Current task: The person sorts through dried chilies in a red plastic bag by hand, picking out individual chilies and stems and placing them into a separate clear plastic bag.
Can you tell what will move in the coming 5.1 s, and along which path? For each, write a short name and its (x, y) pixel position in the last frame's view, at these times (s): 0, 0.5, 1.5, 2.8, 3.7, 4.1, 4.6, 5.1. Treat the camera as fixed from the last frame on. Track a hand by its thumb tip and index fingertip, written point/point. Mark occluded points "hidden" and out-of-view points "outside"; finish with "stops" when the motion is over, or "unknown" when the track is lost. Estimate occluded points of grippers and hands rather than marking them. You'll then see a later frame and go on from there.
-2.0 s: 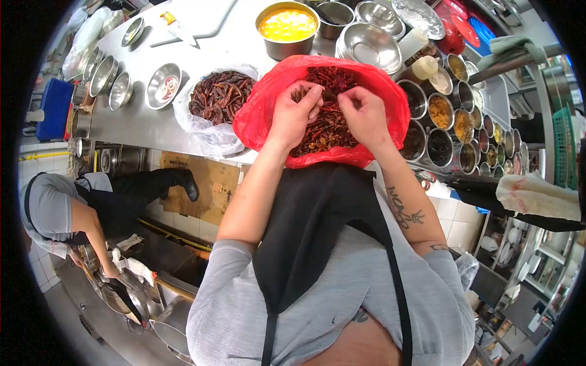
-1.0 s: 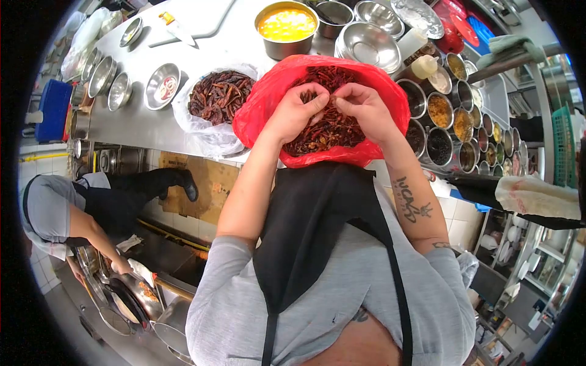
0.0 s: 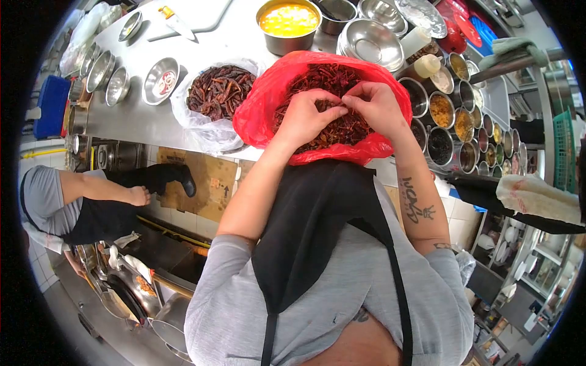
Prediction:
handful of dried red chilies: (323, 105) (300, 108) (300, 106) (298, 107) (320, 111) (314, 111) (291, 105) (313, 101)
left hand: (343, 113)/(337, 105) (309, 86)/(313, 91) (312, 85)/(309, 91) (300, 87)/(305, 91) (337, 115)/(333, 113) (333, 113)/(327, 115) (302, 89)/(300, 94) (330, 105)/(327, 97)
right hand: (347, 100)/(347, 100) (342, 116)/(341, 107) (343, 128)/(337, 118) (342, 131)/(333, 125) (340, 102)/(338, 102) (349, 100)/(348, 93) (330, 109)/(326, 100) (333, 96)/(334, 95)

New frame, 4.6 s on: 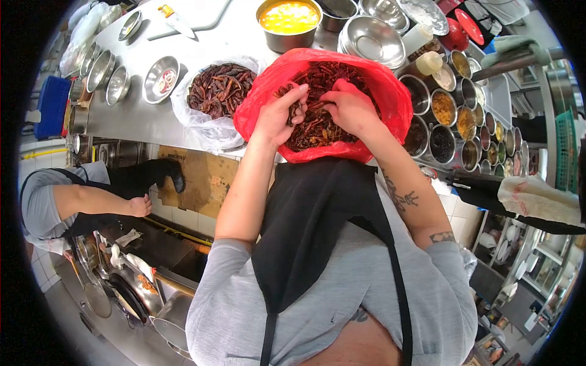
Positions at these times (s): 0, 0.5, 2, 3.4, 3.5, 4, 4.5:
handful of dried red chilies: (291, 102) (314, 98) (313, 103) (219, 80) (219, 86) hidden hidden
left hand: (303, 87)/(301, 92) (331, 103)/(328, 95) (335, 105)/(330, 99) (239, 71)/(238, 71) (237, 81)/(234, 80) (201, 82)/(193, 75) (290, 114)/(290, 103)
right hand: (331, 107)/(327, 98) (334, 94)/(335, 93) (337, 96)/(337, 99) (321, 130)/(314, 124) (319, 133)/(313, 126) (318, 129)/(319, 121) (308, 109)/(304, 99)

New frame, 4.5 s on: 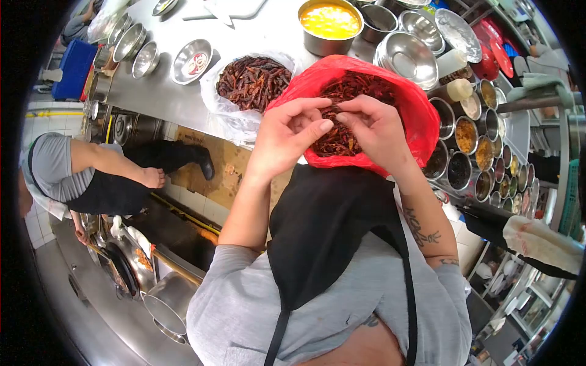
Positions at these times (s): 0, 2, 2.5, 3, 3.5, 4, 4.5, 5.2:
handful of dried red chilies: (330, 113) hidden (344, 115) (323, 109) (325, 114) (334, 120) (300, 102) (336, 124)

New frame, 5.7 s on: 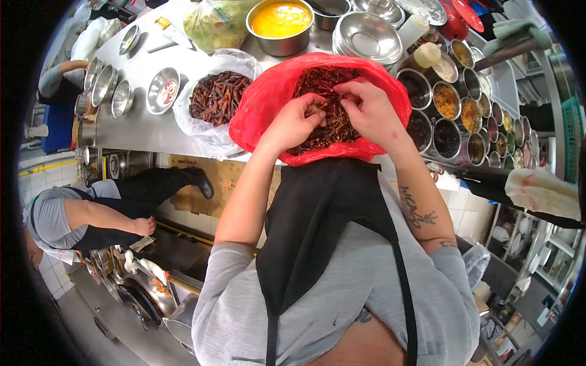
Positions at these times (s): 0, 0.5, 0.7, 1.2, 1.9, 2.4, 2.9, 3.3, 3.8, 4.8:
handful of dried red chilies: (311, 111) (314, 111) (313, 110) (297, 107) (309, 108) (293, 101) (300, 109) (294, 102) stops
left hand: (326, 114)/(327, 106) (332, 115)/(330, 111) (332, 114)/(330, 108) (300, 90)/(304, 92) (309, 87)/(318, 98) (313, 101)/(303, 108) (312, 112)/(309, 107) (314, 99)/(313, 99) (302, 88)/(301, 94) (312, 97)/(311, 99)
right hand: (347, 102)/(339, 90) (336, 107)/(334, 103) (336, 106)/(337, 105) (340, 108)/(345, 101) (326, 105)/(325, 106) (336, 90)/(336, 81) (331, 104)/(328, 96) (319, 114)/(319, 113) (326, 98)/(326, 96) (325, 114)/(325, 111)

